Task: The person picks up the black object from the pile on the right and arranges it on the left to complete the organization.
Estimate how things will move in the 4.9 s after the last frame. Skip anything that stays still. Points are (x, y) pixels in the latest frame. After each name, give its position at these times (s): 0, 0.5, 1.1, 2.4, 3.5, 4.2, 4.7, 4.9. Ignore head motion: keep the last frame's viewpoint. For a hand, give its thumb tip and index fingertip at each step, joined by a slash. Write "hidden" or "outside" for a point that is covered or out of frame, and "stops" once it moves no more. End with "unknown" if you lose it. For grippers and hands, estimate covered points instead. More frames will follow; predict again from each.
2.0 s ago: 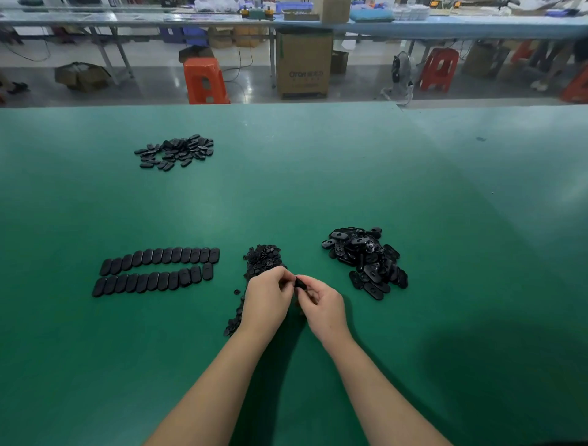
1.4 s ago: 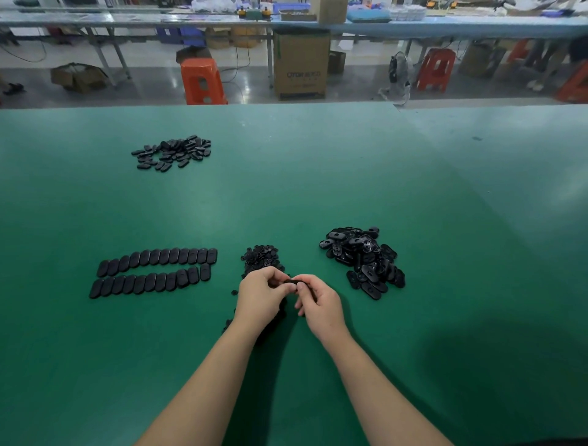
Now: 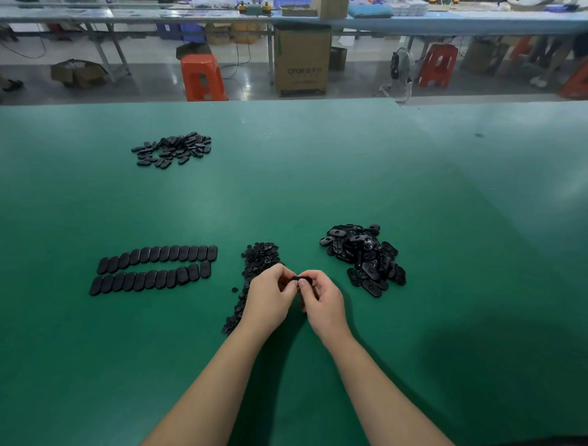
black oval plastic piece: (301, 280) (295, 279) (220, 273) (206, 271) stops
black oval plastic piece: hidden hidden hidden hidden hidden (350, 252) (310, 266) (299, 280)
left hand: (294, 282)/(295, 284) (288, 282)/(294, 273) (223, 275)/(212, 275) (233, 286)/(232, 284) (224, 289)/(224, 291) stops
right hand: (301, 283)/(297, 281) (303, 278)/(299, 275) (302, 279)/(295, 282) (302, 281)/(294, 286) (335, 253)/(345, 241) (347, 251)/(344, 249) (317, 272)/(314, 268) (302, 287)/(304, 286)

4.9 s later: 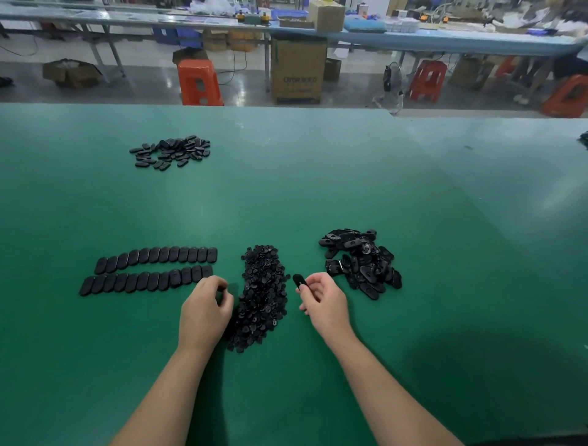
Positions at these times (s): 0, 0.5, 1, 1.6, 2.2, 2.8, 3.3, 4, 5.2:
black oval plastic piece: (300, 281) (306, 277) (300, 280) (302, 280) (303, 282) (304, 280) (305, 280) (308, 279) (117, 311)
left hand: (225, 294)/(225, 291) (222, 290)/(224, 280) (254, 276)/(254, 273) (289, 279)/(293, 279) (291, 281)/(297, 281) (302, 285)/(299, 285) (297, 281)/(298, 286) (298, 280)/(301, 273) (119, 326)/(116, 320)

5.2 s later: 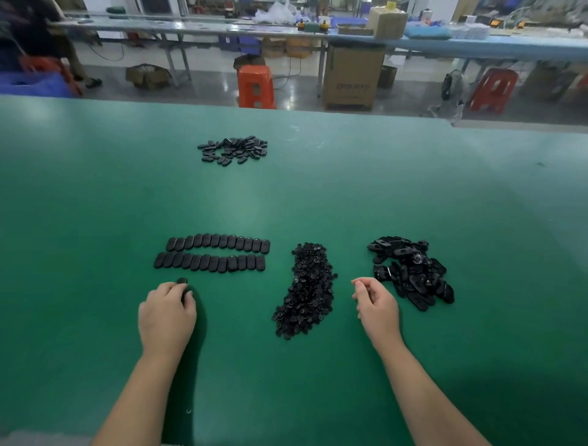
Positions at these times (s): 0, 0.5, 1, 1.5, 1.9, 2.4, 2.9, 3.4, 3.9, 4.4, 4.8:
black oval plastic piece: (183, 285) (158, 280) stops
black oval plastic piece: hidden hidden hidden hidden (381, 273) (369, 269) (345, 279) (345, 280) (347, 282) (350, 278) (350, 277)
left hand: (184, 299)/(180, 293) (198, 281)/(199, 272) (288, 274)/(290, 270) (294, 281)/(291, 281) (292, 280)/(289, 284) (286, 270)/(287, 277) (285, 277)/(289, 265) (290, 276)/(291, 272) (284, 271)/(287, 269) (276, 268)/(279, 270) (282, 268)/(286, 265)
right hand: (358, 284)/(350, 286) (356, 284)/(349, 288) (356, 286)/(348, 288) (356, 284)/(350, 284) (380, 276)/(383, 266) (365, 265)/(371, 271) (352, 281)/(347, 271) (346, 281)/(350, 287) (349, 284)/(347, 282) (349, 280)/(345, 274) (348, 282)/(352, 271)

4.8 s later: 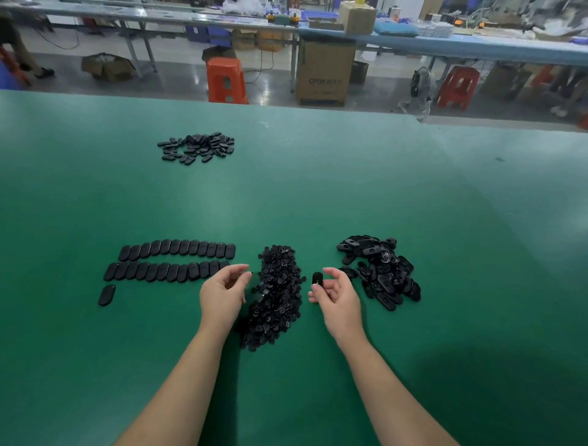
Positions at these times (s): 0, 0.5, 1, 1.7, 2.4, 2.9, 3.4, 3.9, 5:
black oval plastic piece: (318, 280) (322, 282) (326, 277) (325, 277) (318, 279) (319, 280) (320, 280) (218, 277) (132, 306)
left hand: (248, 274)/(251, 271) (262, 275)/(267, 271) (317, 282)/(318, 281) (320, 279)/(317, 277) (315, 281)/(312, 282) (311, 283)/(311, 284) (308, 283)/(310, 279) (219, 282)/(210, 276) (136, 306)/(133, 296)
right hand: (316, 285)/(320, 273) (325, 279)/(321, 276) (328, 283)/(321, 278) (326, 282)/(318, 279) (321, 283)/(314, 279) (319, 284)/(313, 281) (320, 282)/(317, 281) (321, 280)/(314, 279) (320, 281)/(312, 285)

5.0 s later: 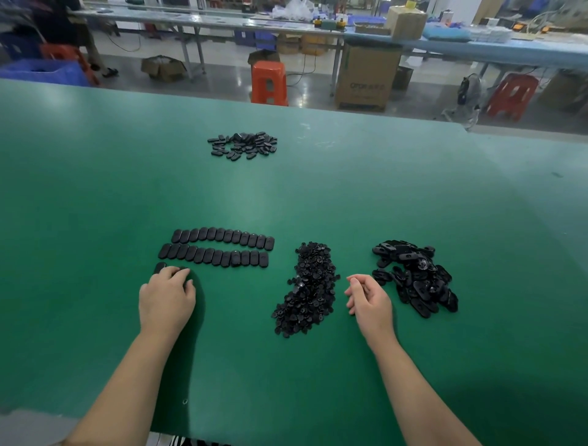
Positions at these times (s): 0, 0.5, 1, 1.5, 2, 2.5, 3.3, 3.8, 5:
black oval plastic piece: hidden hidden hidden hidden hidden (383, 268) (357, 285) (360, 286) (366, 283)
left hand: (184, 284)/(182, 275) (178, 282)/(167, 273) (187, 280)/(184, 266) (288, 269)/(290, 270) (287, 273)/(287, 273) (283, 272)/(282, 275) (283, 274)/(280, 275) (280, 271)/(279, 277) (277, 274)/(283, 270)
right hand: (354, 281)/(346, 284) (354, 281)/(346, 283) (353, 281)/(346, 283) (352, 281)/(345, 285) (366, 276)/(362, 268) (379, 270)/(381, 263) (364, 286)/(359, 280) (357, 287)/(363, 293) (365, 287)/(369, 275)

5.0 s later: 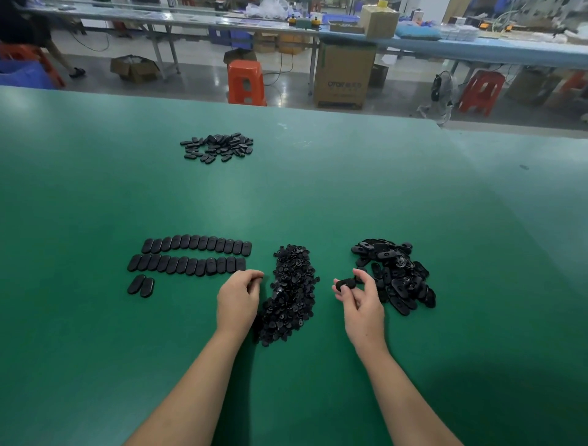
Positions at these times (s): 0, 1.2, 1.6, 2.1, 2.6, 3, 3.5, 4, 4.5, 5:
black oval plastic piece: (345, 284) (349, 283) (343, 282) (338, 286) (339, 286) (343, 288) (239, 270) (183, 288) (162, 289) (162, 289)
left hand: (255, 279)/(261, 275) (340, 283)/(340, 282) (339, 284)/(335, 284) (332, 288)/(334, 288) (332, 288)/(332, 289) (334, 289)/(336, 285) (243, 273)/(236, 275) (178, 298)/(178, 292) (220, 282)/(223, 277) (270, 278)/(272, 276)
right hand: (345, 288)/(348, 276) (349, 287)/(341, 285) (348, 286)/(336, 284) (339, 290)/(333, 286) (340, 290)/(333, 287) (342, 288)/(339, 288) (342, 287)/(335, 286) (342, 289)/(334, 289) stops

